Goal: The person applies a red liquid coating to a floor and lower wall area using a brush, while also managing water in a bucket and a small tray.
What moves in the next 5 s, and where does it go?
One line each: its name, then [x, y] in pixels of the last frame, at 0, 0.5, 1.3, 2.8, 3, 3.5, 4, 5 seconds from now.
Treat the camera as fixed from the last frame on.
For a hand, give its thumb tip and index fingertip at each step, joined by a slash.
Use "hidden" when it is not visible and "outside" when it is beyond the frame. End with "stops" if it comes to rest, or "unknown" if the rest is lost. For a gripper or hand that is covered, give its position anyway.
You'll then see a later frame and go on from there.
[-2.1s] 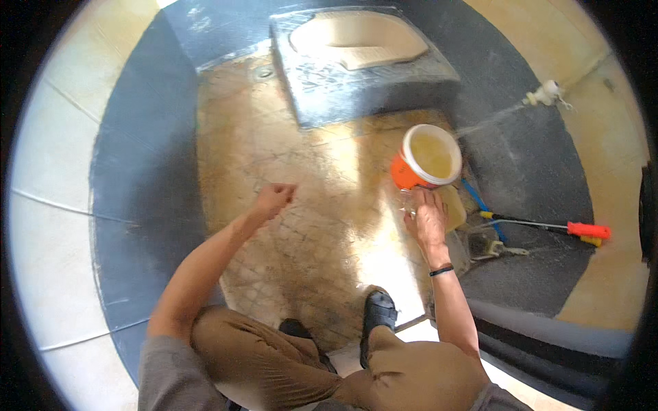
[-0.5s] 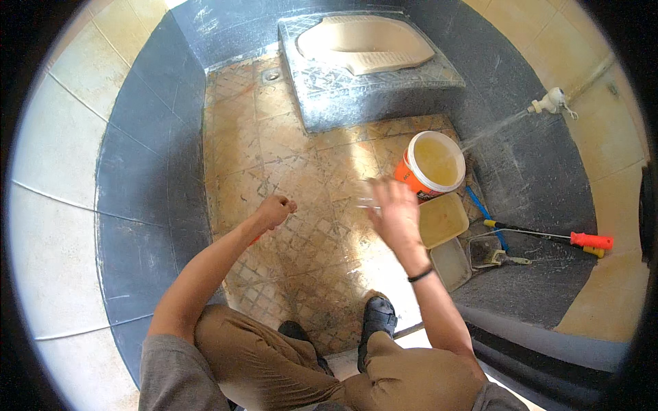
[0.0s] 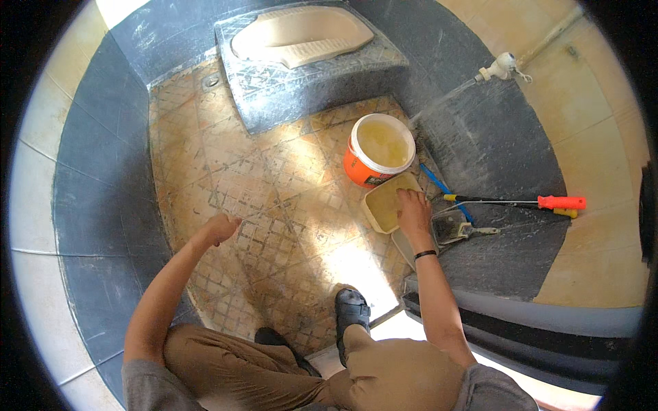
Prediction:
small clear plastic cup: [402, 198] [394, 207] [415, 125] [326, 229] [313, 237] [327, 250] [396, 278] [396, 276]
small paintbrush with orange-tipped handle: hidden hidden hidden [295, 233] [295, 241] [320, 235] [394, 258] [400, 262]
left hand: [238, 218]/[229, 233] [244, 217]/[235, 228] [240, 220]/[229, 228] [288, 237]/[293, 225] [287, 241]/[292, 224] [322, 242]/[321, 218] [295, 218]/[288, 215] [295, 212]/[289, 191]
right hand: [402, 206]/[402, 190] [392, 215]/[398, 198] [407, 122]/[423, 120] [317, 240]/[329, 217] [308, 248]/[317, 222] [317, 260]/[329, 236] [384, 275]/[405, 269] [379, 152]/[388, 140]

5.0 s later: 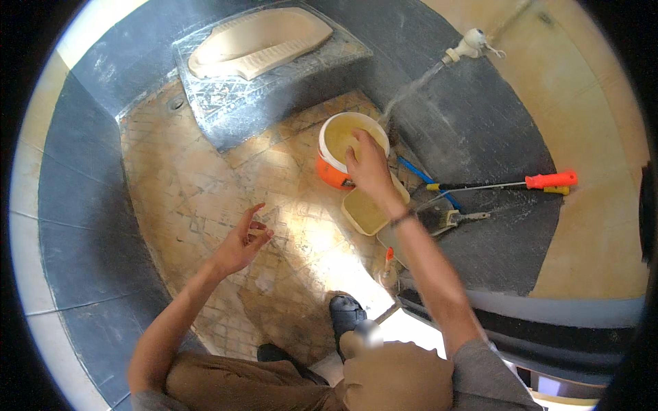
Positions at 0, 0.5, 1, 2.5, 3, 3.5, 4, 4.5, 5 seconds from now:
orange and white plastic bucket: [347, 149] [347, 149] [347, 149] [347, 149] [347, 149] [352, 150] [317, 135] [306, 135] [309, 147]
left hand: [271, 232]/[263, 210] [234, 255]/[222, 236] [240, 232]/[238, 222] [241, 183]/[265, 167] [266, 181]/[279, 181] [191, 207]/[183, 196] [140, 260]/[134, 244] [132, 266]/[125, 246] [125, 273]/[118, 250]
right hand: [351, 154]/[359, 139] [345, 160]/[349, 161] [332, 155]/[332, 167] [314, 133]/[324, 127] [309, 157]/[308, 155] [350, 176]/[345, 162] [334, 140]/[322, 142] [308, 153]/[304, 140] [308, 166]/[299, 156]

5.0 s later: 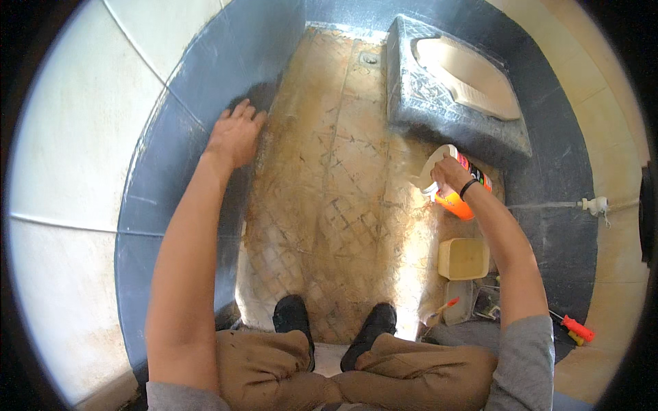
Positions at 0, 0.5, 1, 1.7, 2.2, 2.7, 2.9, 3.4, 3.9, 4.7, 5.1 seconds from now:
orange and white plastic bucket: [456, 182] [486, 165] [466, 167] [489, 212] [491, 213] [489, 213] [489, 211] [487, 210] [503, 217] stops
left hand: [247, 135]/[260, 112] [247, 141]/[253, 103] [242, 137]/[248, 99] [251, 129]/[256, 96] [252, 125]/[258, 104] [259, 122]/[257, 119] [261, 128]/[263, 119] [273, 83]/[284, 99] [347, 78]/[352, 119] [375, 262]/[368, 262] [384, 213]/[350, 235]
right hand: [445, 194]/[443, 181] [447, 172]/[451, 174] [434, 171]/[441, 169] [465, 210]/[471, 213] [465, 216]/[474, 217] [467, 217]/[474, 217] [468, 218]/[474, 218] [467, 218]/[475, 215] [451, 197]/[476, 175] [412, 214]/[419, 215] [471, 197]/[481, 194]

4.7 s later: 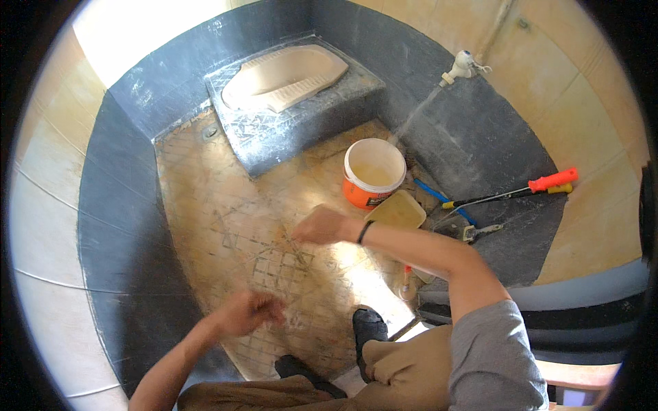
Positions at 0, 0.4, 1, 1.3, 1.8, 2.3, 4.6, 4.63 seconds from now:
orange and white plastic bucket: [373, 174] [377, 169] [352, 168] [355, 172] [353, 169] [348, 178] [255, 147] [261, 153]
left hand: [282, 303]/[283, 305] [261, 264]/[257, 295] [342, 168]/[324, 157] [348, 174]/[328, 151] [347, 169]/[331, 150] [332, 181]/[320, 163] [176, 215]/[167, 212] [175, 216]/[166, 212]
right hand: [306, 235]/[312, 230] [350, 174]/[359, 163] [331, 189]/[329, 190] [348, 184]/[345, 174] [344, 177]/[338, 163] [333, 208]/[330, 201] [270, 112]/[261, 121] [272, 119]/[265, 127]

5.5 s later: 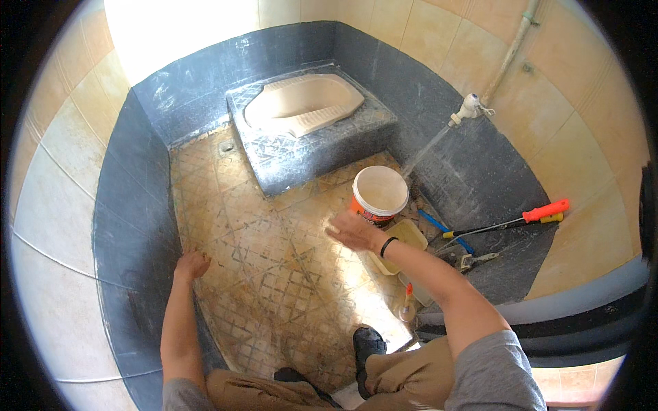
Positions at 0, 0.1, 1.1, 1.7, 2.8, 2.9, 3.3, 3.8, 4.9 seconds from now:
left hand: [207, 257]/[201, 254] [210, 257]/[206, 249] [206, 256]/[199, 258] [213, 261]/[207, 232] [208, 245]/[199, 253] [209, 247]/[200, 253] [205, 256]/[198, 258] [203, 260]/[196, 260] [219, 256]/[213, 252]
right hand: [340, 237]/[333, 228] [327, 264]/[319, 258] [326, 235]/[303, 225] [337, 240]/[311, 221] [327, 245]/[298, 222] [328, 244]/[299, 222] [334, 237]/[328, 230] [332, 237]/[326, 229] [380, 221]/[379, 208]

